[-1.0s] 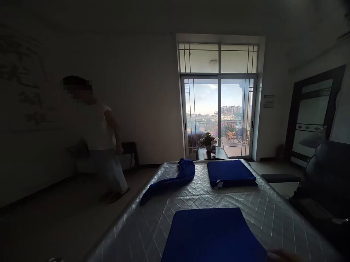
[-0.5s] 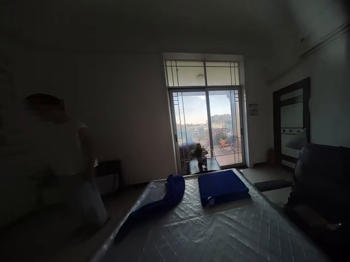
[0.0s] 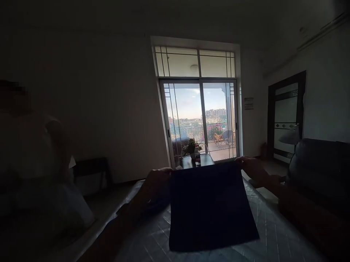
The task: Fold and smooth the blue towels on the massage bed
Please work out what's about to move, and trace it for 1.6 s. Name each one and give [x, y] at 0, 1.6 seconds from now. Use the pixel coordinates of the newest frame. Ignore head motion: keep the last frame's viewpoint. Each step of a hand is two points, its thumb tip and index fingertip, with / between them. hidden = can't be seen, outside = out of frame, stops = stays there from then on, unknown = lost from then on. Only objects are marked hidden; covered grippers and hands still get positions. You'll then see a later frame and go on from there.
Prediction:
folded blue towel: [211, 206] [217, 181]
left hand: [172, 166]/[175, 167] [205, 201]/[207, 191]
right hand: [238, 160]/[235, 163] [231, 195]/[226, 187]

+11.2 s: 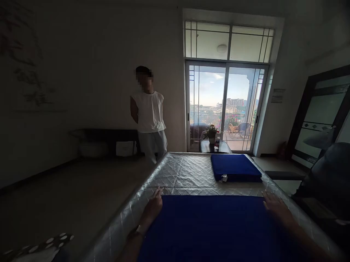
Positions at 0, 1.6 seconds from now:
left hand: [159, 196]/[164, 188] [198, 195]/[200, 189]

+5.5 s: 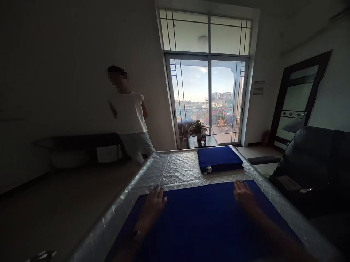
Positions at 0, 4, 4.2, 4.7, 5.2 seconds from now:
left hand: [168, 198]/[165, 190] [194, 218]/[190, 203] [212, 214]/[207, 200] [148, 221]/[150, 207] unknown

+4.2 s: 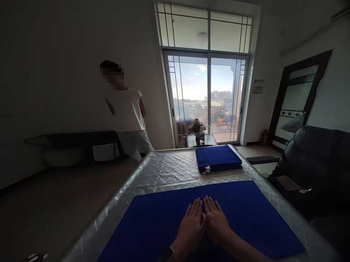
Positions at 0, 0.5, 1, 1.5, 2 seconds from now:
left hand: [210, 217]/[204, 201] [142, 224]/[146, 209] unknown
right hand: [201, 214]/[199, 201] [240, 205]/[239, 195] [230, 198]/[227, 189] [199, 199]/[197, 187] [248, 188]/[247, 182]

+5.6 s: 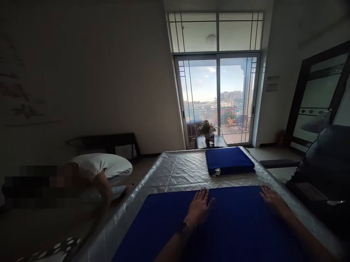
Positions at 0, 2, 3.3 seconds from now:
left hand: [214, 199]/[209, 190] [201, 196]/[199, 188] [156, 202]/[159, 196]
right hand: [262, 195]/[260, 187] [214, 199]/[211, 188] [261, 193]/[261, 185]

